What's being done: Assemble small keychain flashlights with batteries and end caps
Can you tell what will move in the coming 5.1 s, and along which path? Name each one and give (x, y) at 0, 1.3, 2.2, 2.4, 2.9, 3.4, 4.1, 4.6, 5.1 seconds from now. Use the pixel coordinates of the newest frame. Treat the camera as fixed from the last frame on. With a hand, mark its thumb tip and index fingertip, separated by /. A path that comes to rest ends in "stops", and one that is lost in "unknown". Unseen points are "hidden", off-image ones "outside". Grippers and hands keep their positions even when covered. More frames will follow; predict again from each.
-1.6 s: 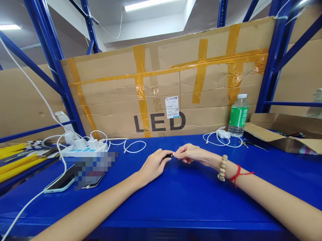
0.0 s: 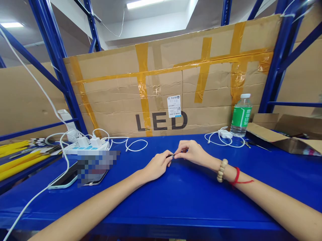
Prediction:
left hand: (171, 156)/(173, 162) (171, 155)/(175, 155) (171, 157)/(174, 160) (171, 157)/(174, 160) (171, 156)/(175, 155) (171, 155)/(174, 152) stops

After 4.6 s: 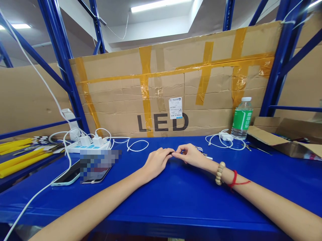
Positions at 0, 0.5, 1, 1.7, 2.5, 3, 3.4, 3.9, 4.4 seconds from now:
left hand: (171, 155)/(175, 152) (170, 154)/(174, 152) (170, 151)/(173, 153) (172, 155)/(174, 160) (173, 157)/(175, 158) (173, 157)/(176, 156) (173, 154)/(176, 156) (172, 152)/(175, 158) (173, 153)/(178, 155)
right hand: (171, 154)/(176, 158) (172, 152)/(175, 157) (175, 150)/(173, 148) (174, 154)/(174, 154) (174, 154)/(177, 157) (174, 154)/(176, 158) (174, 152)/(176, 150) (178, 149)/(173, 150) (178, 148)/(174, 151)

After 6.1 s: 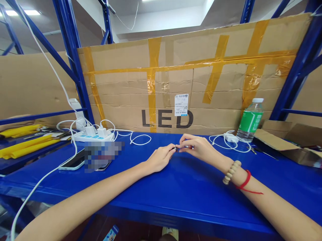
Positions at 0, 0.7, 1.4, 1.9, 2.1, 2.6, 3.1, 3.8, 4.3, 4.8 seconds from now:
left hand: (175, 149)/(178, 153) (175, 149)/(179, 151) (176, 150)/(179, 155) (175, 154)/(179, 156) (174, 154)/(178, 155) (174, 152)/(176, 153) (174, 150)/(181, 147) (173, 147)/(178, 149) (175, 152)/(178, 155) (175, 151)/(175, 153)
right hand: (180, 149)/(179, 150) (179, 148)/(178, 150) (180, 147)/(180, 152) (178, 154)/(182, 156) (176, 153)/(182, 156) (174, 149)/(182, 154) (174, 150)/(180, 154) (178, 146)/(176, 145) (177, 150)/(179, 151) (176, 149)/(177, 153)

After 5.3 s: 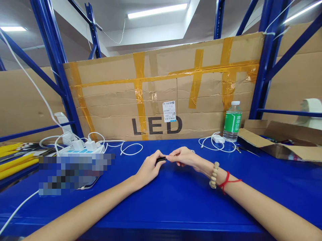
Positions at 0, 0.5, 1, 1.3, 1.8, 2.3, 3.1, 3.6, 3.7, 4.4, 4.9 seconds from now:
left hand: (165, 160)/(166, 160) (165, 156)/(169, 156) (161, 153)/(166, 155) (161, 153)/(165, 158) (162, 155)/(166, 160) (163, 158)/(166, 165) (166, 161)/(169, 159) (164, 153)/(167, 152) (164, 152)/(168, 153) (165, 154)/(170, 156) (165, 154)/(171, 153)
right hand: (165, 157)/(169, 162) (165, 154)/(171, 160) (166, 154)/(164, 151) (166, 153)/(162, 151) (166, 155)/(166, 156) (166, 158)/(167, 159) (166, 160)/(169, 164) (166, 151)/(166, 149) (167, 151)/(164, 151) (168, 153)/(167, 153) (168, 153)/(168, 152)

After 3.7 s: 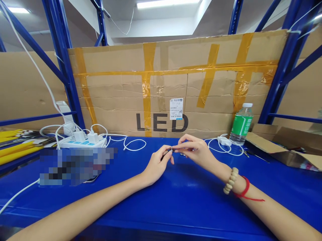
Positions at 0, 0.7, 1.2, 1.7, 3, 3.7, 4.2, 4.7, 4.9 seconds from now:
small black keychain flashlight body: (166, 153) (168, 155) (169, 154) (169, 154) (169, 158) (167, 153) (167, 155) (169, 159) (169, 158)
small silver flashlight end cap: (172, 149) (174, 152) (174, 152) (176, 150) (175, 157) (172, 151) (173, 152) (175, 157) (176, 158)
left hand: (173, 151)/(176, 152) (174, 153)/(178, 155) (173, 153)/(179, 152) (174, 153)/(178, 158) (172, 159)/(179, 159) (171, 153)/(176, 154) (172, 154)/(176, 160) (174, 159)/(174, 162) (174, 159)/(173, 162)
right hand: (177, 149)/(173, 149) (177, 152)/(174, 152) (176, 152)/(176, 151) (177, 148)/(179, 149) (174, 158)/(177, 162) (173, 152)/(175, 150) (175, 153)/(175, 153) (175, 157)/(176, 159) (175, 157)/(176, 159)

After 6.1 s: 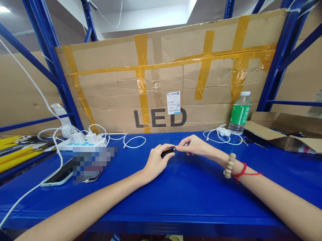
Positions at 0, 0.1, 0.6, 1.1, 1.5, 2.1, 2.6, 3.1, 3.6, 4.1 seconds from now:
small silver flashlight end cap: (175, 149) (175, 149) (175, 148) (172, 146) (173, 147) (173, 148) (173, 148) (177, 135) (173, 144) (173, 146)
left hand: (174, 153)/(177, 148) (174, 153)/(177, 148) (173, 151)/(178, 148) (171, 148)/(175, 149) (172, 147)/(177, 150) (175, 150)/(175, 157) (174, 150)/(178, 152) (173, 149)/(178, 151) (174, 149)/(175, 148) (173, 148)/(175, 155)
right hand: (174, 148)/(177, 152) (175, 148)/(178, 152) (174, 148)/(179, 153) (172, 146)/(174, 145) (176, 149)/(172, 146) (175, 151)/(170, 146) (173, 150)/(171, 148) (176, 140)/(175, 136) (175, 143)/(170, 142) (174, 146)/(174, 146)

